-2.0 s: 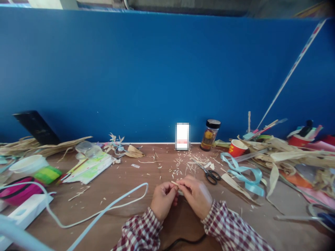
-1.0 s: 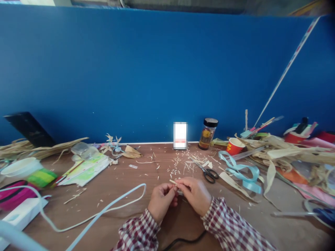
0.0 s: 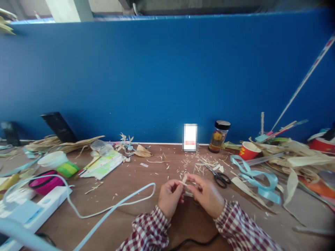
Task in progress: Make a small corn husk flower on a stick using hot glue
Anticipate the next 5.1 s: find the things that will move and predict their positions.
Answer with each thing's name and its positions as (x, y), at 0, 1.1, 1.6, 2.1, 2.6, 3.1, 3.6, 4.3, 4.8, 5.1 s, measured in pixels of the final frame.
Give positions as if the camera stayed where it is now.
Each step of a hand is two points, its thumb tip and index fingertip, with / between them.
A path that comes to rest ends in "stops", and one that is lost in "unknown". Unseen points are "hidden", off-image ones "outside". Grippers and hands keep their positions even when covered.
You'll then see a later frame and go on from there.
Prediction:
long pale wooden stick: (188, 187) (187, 180) (187, 184) (187, 188) (237, 181) (241, 178) (245, 171) stops
small corn husk petal: (184, 180) (185, 182) (189, 185) (192, 192) (186, 185) (189, 191) (190, 190) (190, 190) hidden hidden
left hand: (184, 183)/(185, 187) (186, 184)/(186, 189) (188, 188)/(190, 191) (189, 190)/(189, 193) (181, 185)/(183, 186) (181, 189)/(186, 189) (185, 192)/(186, 194) (184, 189)/(186, 189) (186, 189)/(188, 186) (186, 189)/(189, 190)
right hand: (189, 185)/(185, 175) (197, 181)/(194, 176) (190, 187)/(187, 180) (195, 193)/(193, 188) (198, 181)/(195, 179) (201, 181)/(196, 179) (232, 164)/(227, 162) (203, 158)/(203, 161) (192, 187)/(189, 185) (191, 190)/(189, 189)

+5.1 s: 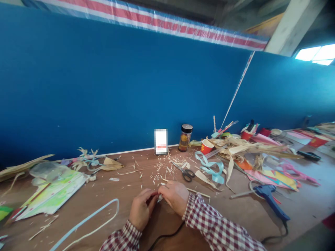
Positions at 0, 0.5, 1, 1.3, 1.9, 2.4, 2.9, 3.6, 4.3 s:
long pale wooden stick: (189, 190) (178, 186) (174, 177) (171, 186) (162, 189) (164, 190) (164, 187) (176, 183) (173, 186)
small corn husk petal: (159, 195) (154, 185) (151, 183) (152, 185) (154, 189) (154, 189) (150, 182) (156, 187) (156, 186)
left hand: (158, 195)/(161, 194) (151, 189)/(152, 187) (151, 188)/(150, 183) (150, 188)/(152, 189) (154, 190)/(156, 192) (154, 189)/(156, 194) (150, 187)/(153, 187) (155, 190)/(157, 193) (154, 190)/(157, 193)
right hand: (162, 195)/(161, 194) (172, 184)/(173, 184) (172, 175)/(170, 175) (158, 184)/(156, 179) (156, 186)/(153, 183) (155, 186)/(153, 189) (159, 180)/(156, 177) (165, 174)/(162, 175) (164, 175)/(163, 179)

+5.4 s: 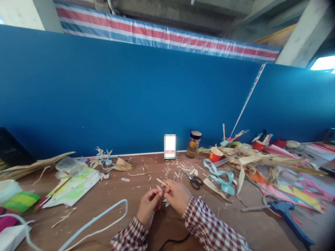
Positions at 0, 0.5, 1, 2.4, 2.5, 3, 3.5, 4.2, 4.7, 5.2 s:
long pale wooden stick: (169, 186) (165, 194) (167, 191) (165, 193) (168, 191) (175, 193) (188, 181) (197, 195) (198, 196) (197, 192)
small corn husk petal: (160, 188) (162, 189) (164, 192) (163, 191) (162, 188) (166, 194) (156, 185) (166, 196) (171, 197) (170, 195)
left hand: (163, 191)/(162, 195) (164, 193)/(163, 193) (165, 193)/(164, 196) (164, 193)/(164, 200) (163, 192)/(164, 198) (167, 196)/(167, 204) (159, 190)/(160, 186) (167, 198)/(169, 205) (169, 203)/(172, 198) (168, 203)/(171, 202)
right hand: (166, 193)/(163, 189) (163, 192)/(161, 191) (166, 189)/(162, 191) (165, 191)/(162, 192) (166, 189)/(163, 187) (169, 187)/(166, 193) (185, 179)/(182, 179) (171, 193)/(169, 193) (175, 193)/(171, 193) (188, 188)/(185, 187)

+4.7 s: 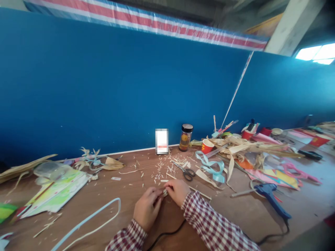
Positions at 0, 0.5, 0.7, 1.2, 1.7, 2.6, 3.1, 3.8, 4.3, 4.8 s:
small corn husk petal: (164, 192) (162, 190) (162, 188) (161, 188) (160, 188) (162, 191) (160, 187) (150, 181) (148, 179) (142, 177)
left hand: (161, 198)/(164, 192) (161, 197)/(164, 196) (162, 197)/(165, 193) (162, 196)/(163, 193) (160, 197)/(163, 192) (160, 196)/(164, 195) (158, 192)/(160, 189) (151, 185)/(150, 183) (150, 185)/(149, 183) (145, 184)/(143, 179)
right hand: (167, 187)/(164, 187) (180, 181)/(178, 180) (183, 186)/(181, 185) (180, 200)/(178, 197) (176, 197)/(173, 195) (164, 187)/(163, 187) (164, 184)/(161, 185) (163, 189)/(159, 187) (163, 189)/(160, 187) (165, 186)/(161, 185)

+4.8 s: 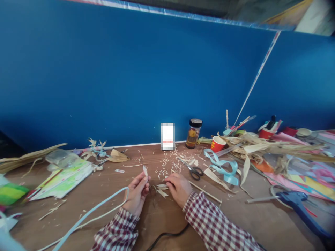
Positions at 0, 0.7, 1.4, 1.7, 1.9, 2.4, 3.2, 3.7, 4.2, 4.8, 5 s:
small corn husk petal: (145, 171) (136, 171) (135, 172) (135, 172) (135, 172) (136, 171) (143, 173) (149, 181) (150, 179) (150, 176) (153, 177)
very thin stem stick: hidden hidden hidden hidden (141, 157) (144, 158) (148, 180) (151, 183) (151, 181) (151, 178) (151, 172)
left hand: (148, 178)/(146, 173) (141, 176)/(139, 175) (139, 174)/(140, 175) (139, 174)/(140, 175) (139, 174)/(139, 175) (141, 173)/(140, 175) (147, 176)/(146, 176) (152, 179)/(151, 181) (153, 179)/(152, 181) (153, 180)/(153, 182) (155, 181)/(155, 183)
right hand: (169, 182)/(165, 182) (167, 183)/(164, 183) (146, 158)/(145, 159) (143, 154)/(140, 155) (142, 155)/(141, 156) (150, 153)/(150, 155) (149, 174)/(148, 175) (148, 177)/(150, 177) (148, 179)/(150, 178) (153, 167)/(151, 167) (154, 174)/(153, 175)

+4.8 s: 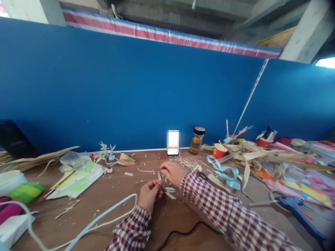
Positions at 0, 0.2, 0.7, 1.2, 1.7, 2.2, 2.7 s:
small corn husk petal: (160, 178) (162, 179) (179, 173) (176, 176) (171, 181) stops
very thin stem stick: (161, 180) (160, 174) (161, 169) (162, 171) (169, 184) stops
left hand: (163, 181)/(162, 184) (165, 182)/(164, 185) (167, 178)/(166, 177) (165, 176)/(164, 174) (169, 185)/(169, 185) stops
right hand: (163, 170)/(160, 170) (163, 176)/(162, 178) (181, 170)/(180, 172) (179, 173)/(177, 176) (173, 179)/(172, 182) stops

